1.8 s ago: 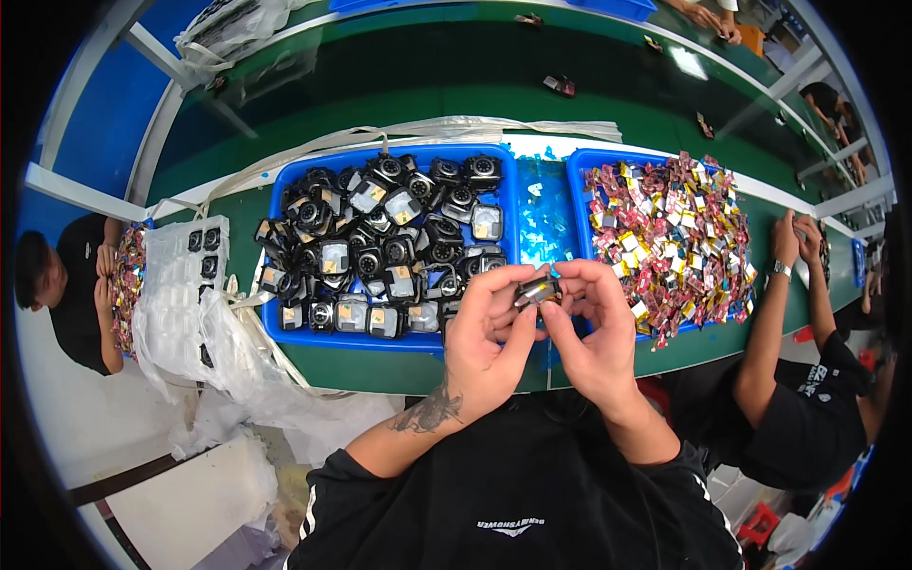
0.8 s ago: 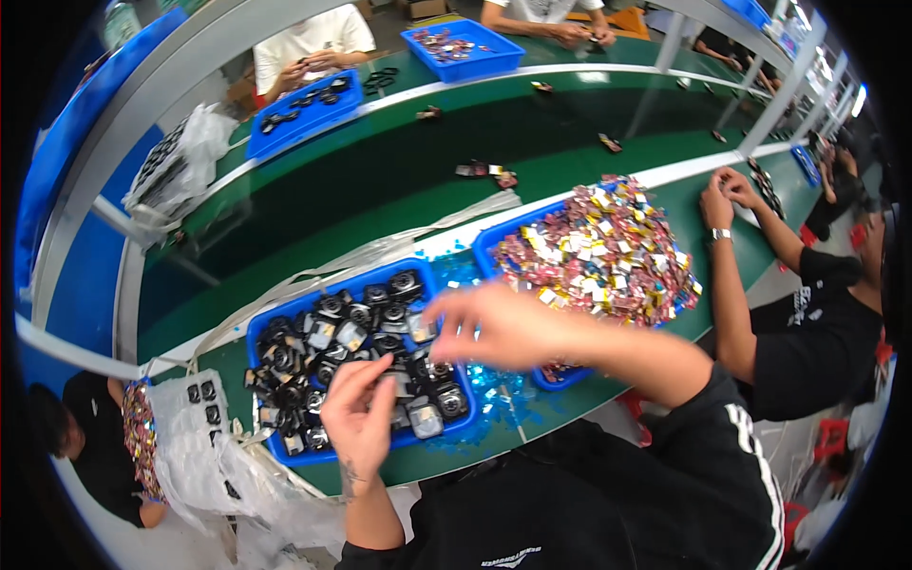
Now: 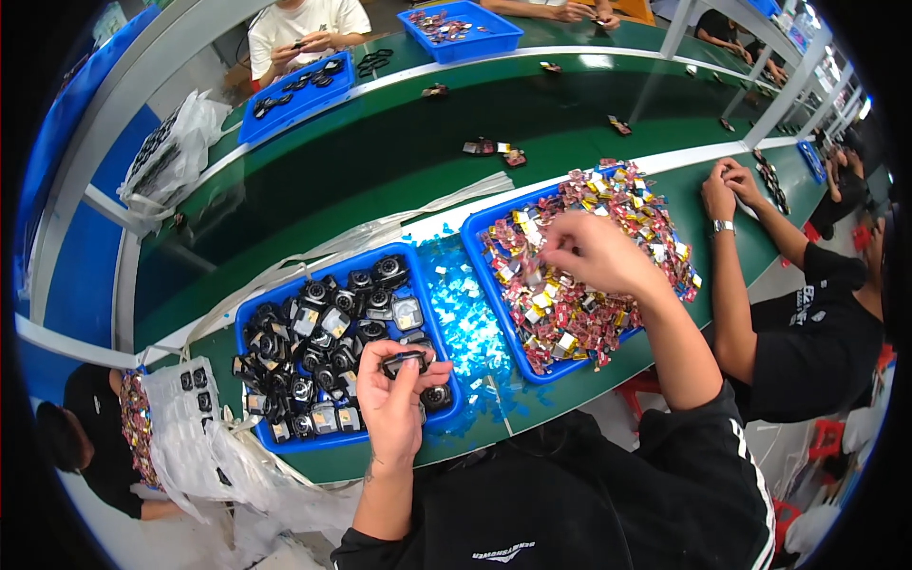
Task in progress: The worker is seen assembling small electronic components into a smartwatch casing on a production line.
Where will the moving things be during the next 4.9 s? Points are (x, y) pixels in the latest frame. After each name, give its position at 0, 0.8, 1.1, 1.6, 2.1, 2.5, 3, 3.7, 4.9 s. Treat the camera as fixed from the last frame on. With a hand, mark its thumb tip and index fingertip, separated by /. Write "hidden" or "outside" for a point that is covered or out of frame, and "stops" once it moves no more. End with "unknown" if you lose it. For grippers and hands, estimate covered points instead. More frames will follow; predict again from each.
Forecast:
black watch casing: (406, 363) (419, 359) (436, 364) (453, 332) (491, 313) (468, 344) (453, 357) (428, 354) (439, 359)
red circuit board with battery: hidden hidden hidden (622, 236) (570, 326) (524, 361) (515, 377) (477, 357) (458, 391)
left hand: (414, 355)/(407, 337) (422, 365)/(423, 338) (443, 369)/(449, 350) (496, 362)/(494, 338) (546, 355)/(534, 319) (514, 376)/(507, 365) (495, 394)/(491, 387) (463, 372)/(462, 362) (448, 385)/(439, 337)
right hand: (552, 257)/(557, 252) (616, 265)/(617, 248) (604, 295)/(605, 284) (622, 241)/(630, 240) (583, 298)/(586, 294) (524, 348)/(521, 346) (521, 375)/(514, 372) (491, 344)/(498, 338) (450, 368)/(445, 363)

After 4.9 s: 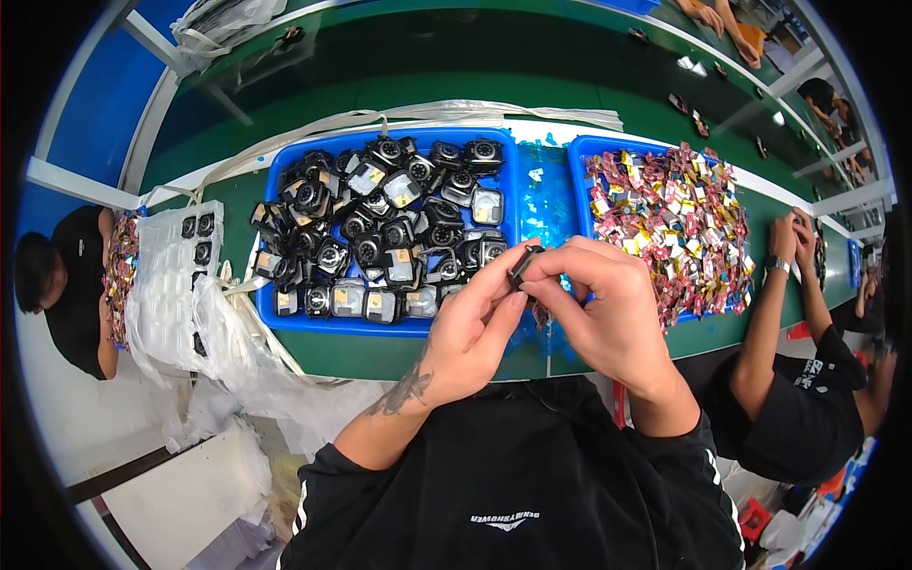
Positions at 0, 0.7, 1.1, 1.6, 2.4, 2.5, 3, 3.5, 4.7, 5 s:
black watch casing: (524, 266) (527, 256) (526, 292) (517, 307) (525, 287) (526, 289) (529, 282) (523, 276) (535, 279) (547, 124)
red circuit board with battery: (540, 309) (543, 301) (537, 326) (515, 335) (527, 303) (528, 303) (526, 293) (516, 295) (528, 289) (527, 144)
left hand: (520, 299)/(527, 243) (516, 280)/(516, 224) (510, 328)/(537, 299) (517, 333)/(525, 314) (517, 318)/(523, 265) (518, 318)/(524, 266) (525, 311)/(520, 260) (523, 311)/(508, 250) (535, 306)/(519, 256) (425, 361)/(402, 334)
right hand: (538, 280)/(537, 272) (550, 314)/(554, 281) (563, 312)/(557, 298) (553, 328)/(555, 317) (550, 310)/(569, 272) (548, 311)/(568, 271) (540, 303)/(558, 252) (545, 299)/(558, 247) (550, 298)/(566, 245) (542, 155)/(537, 113)

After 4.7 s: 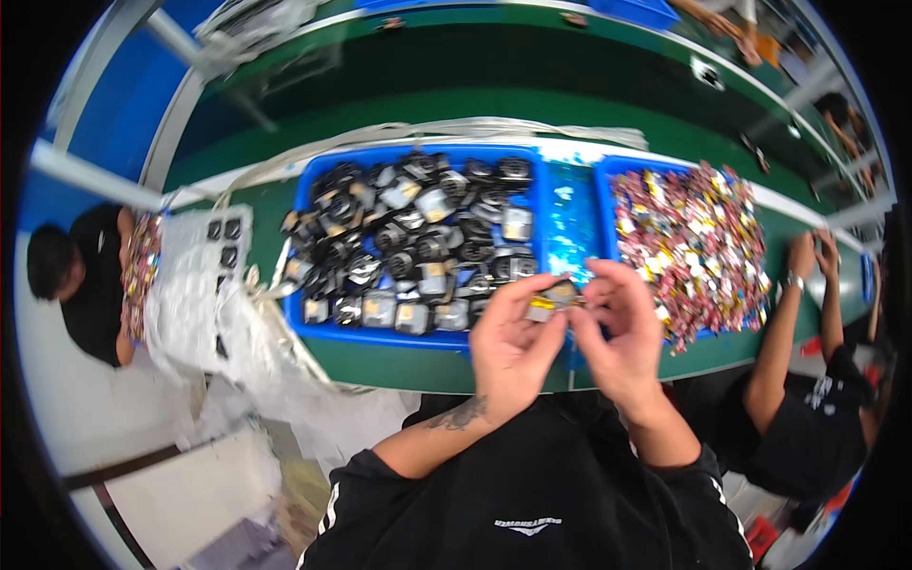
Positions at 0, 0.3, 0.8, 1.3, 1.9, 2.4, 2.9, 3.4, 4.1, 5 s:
black watch casing: (560, 295) (563, 142) (547, 96) (659, 118) stops
red circuit board with battery: (553, 305) (544, 162) (540, 94) (656, 115) stops
black watch casing: hidden hidden hidden hidden hidden hidden hidden hidden (491, 268) (547, 244)
red circuit board with battery: hidden hidden hidden hidden hidden hidden hidden hidden (719, 258) (589, 274)
left hand: (561, 321)/(546, 273) (462, 374)/(446, 348) unknown
right hand: (574, 314)/(591, 263) (567, 174)/(562, 133) (551, 98)/(563, 79) (427, 276)/(431, 262) (670, 353)/(698, 337) (638, 300)/(665, 243) (632, 196)/(644, 194) (692, 224)/(690, 218) (719, 251)/(726, 250) (598, 262)/(605, 255)

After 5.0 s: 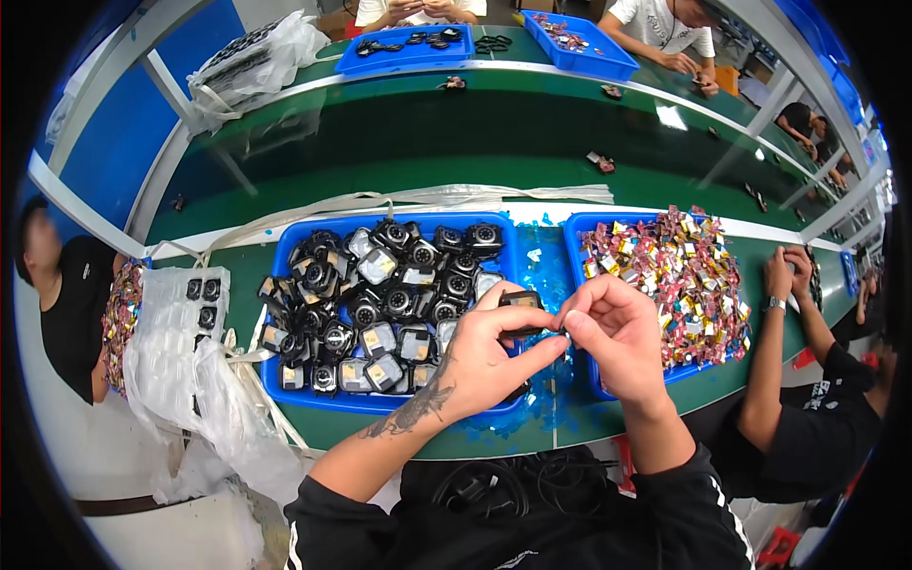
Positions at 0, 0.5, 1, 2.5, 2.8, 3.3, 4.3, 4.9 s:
black watch casing: (519, 306) (514, 319) (507, 317) (544, 318) (545, 320) (549, 331) (532, 333) (549, 350)
red circuit board with battery: (563, 332) (552, 341) (544, 333) (549, 356) (549, 355) (543, 359) (538, 369) (547, 372)
left hand: (561, 350)/(557, 328) (551, 355)/(546, 338) (538, 342)/(541, 333) (536, 350)/(541, 296) (534, 353)/(541, 299) (530, 356)/(538, 308) (523, 352)/(537, 331) (543, 378)/(551, 359)
right hand: (570, 319)/(577, 312) (554, 325)/(562, 320) (555, 348)/(563, 340) (554, 337)/(557, 328) (554, 340)/(558, 331) (553, 339)/(585, 338) (560, 391)/(564, 380) (574, 370)/(580, 359)

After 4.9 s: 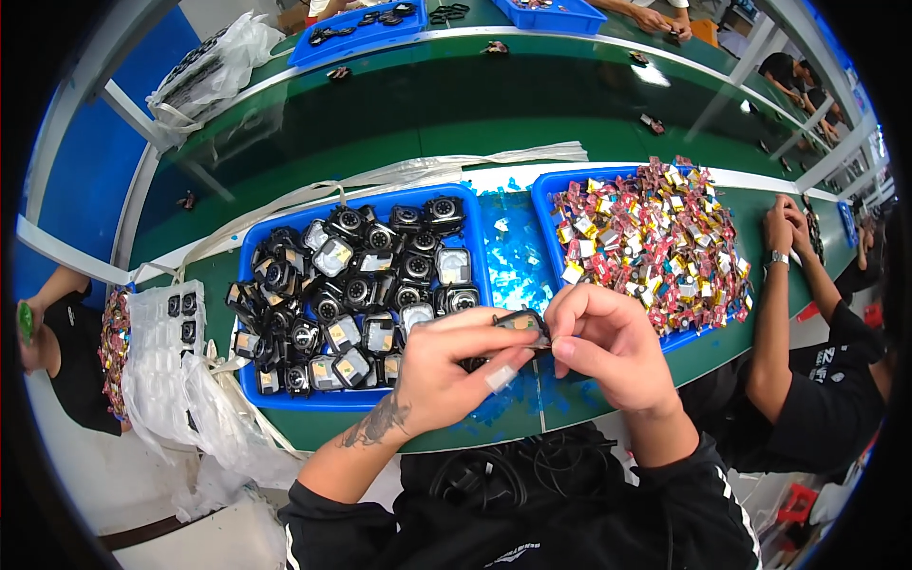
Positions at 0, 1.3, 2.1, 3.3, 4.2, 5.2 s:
black watch casing: (522, 329) (477, 160) (596, 133) stops
red circuit board with battery: (522, 353) (505, 147) (525, 120) stops
black watch casing: hidden hidden hidden (451, 293) (459, 276) (465, 284)
left hand: (521, 360)/(527, 338) (574, 440)/(595, 409) outside (446, 284)/(469, 262) (487, 308)/(497, 296) (504, 334)/(506, 304)
right hand: (550, 351)/(556, 338) (521, 146)/(519, 125) (447, 306)/(456, 286) (548, 324)/(557, 304) (666, 298)/(674, 276) (670, 294)/(672, 277)

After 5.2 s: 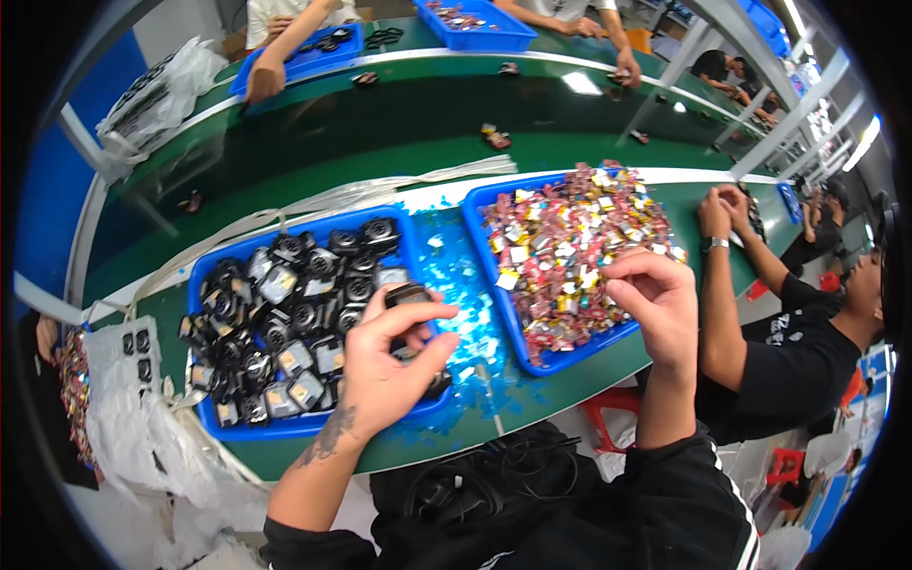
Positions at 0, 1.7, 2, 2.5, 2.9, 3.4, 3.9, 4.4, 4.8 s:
black watch casing: (408, 299) (438, 317) (457, 326) (432, 302) (455, 300) (460, 302) (458, 306) (460, 305) (463, 313)
red circuit board with battery: (598, 289) (476, 354) (483, 366) (478, 339) (478, 348) (468, 343) (467, 349) (465, 350) (471, 356)
left hand: (450, 344)/(449, 314) (468, 346)/(474, 345) (484, 369)/(491, 362) (438, 318)/(428, 264) (455, 332)/(449, 273) (455, 338)/(449, 278) (458, 343)/(445, 278) (456, 341)/(448, 279) (458, 348)/(455, 287)
right hand: (608, 288)/(608, 272) (500, 320)/(487, 304) (491, 353)/(489, 338) (486, 325)/(486, 309) (473, 320)/(468, 304) (474, 320)/(472, 308) (470, 329)/(470, 320) (474, 326)/(469, 316) (478, 325)/(480, 323)

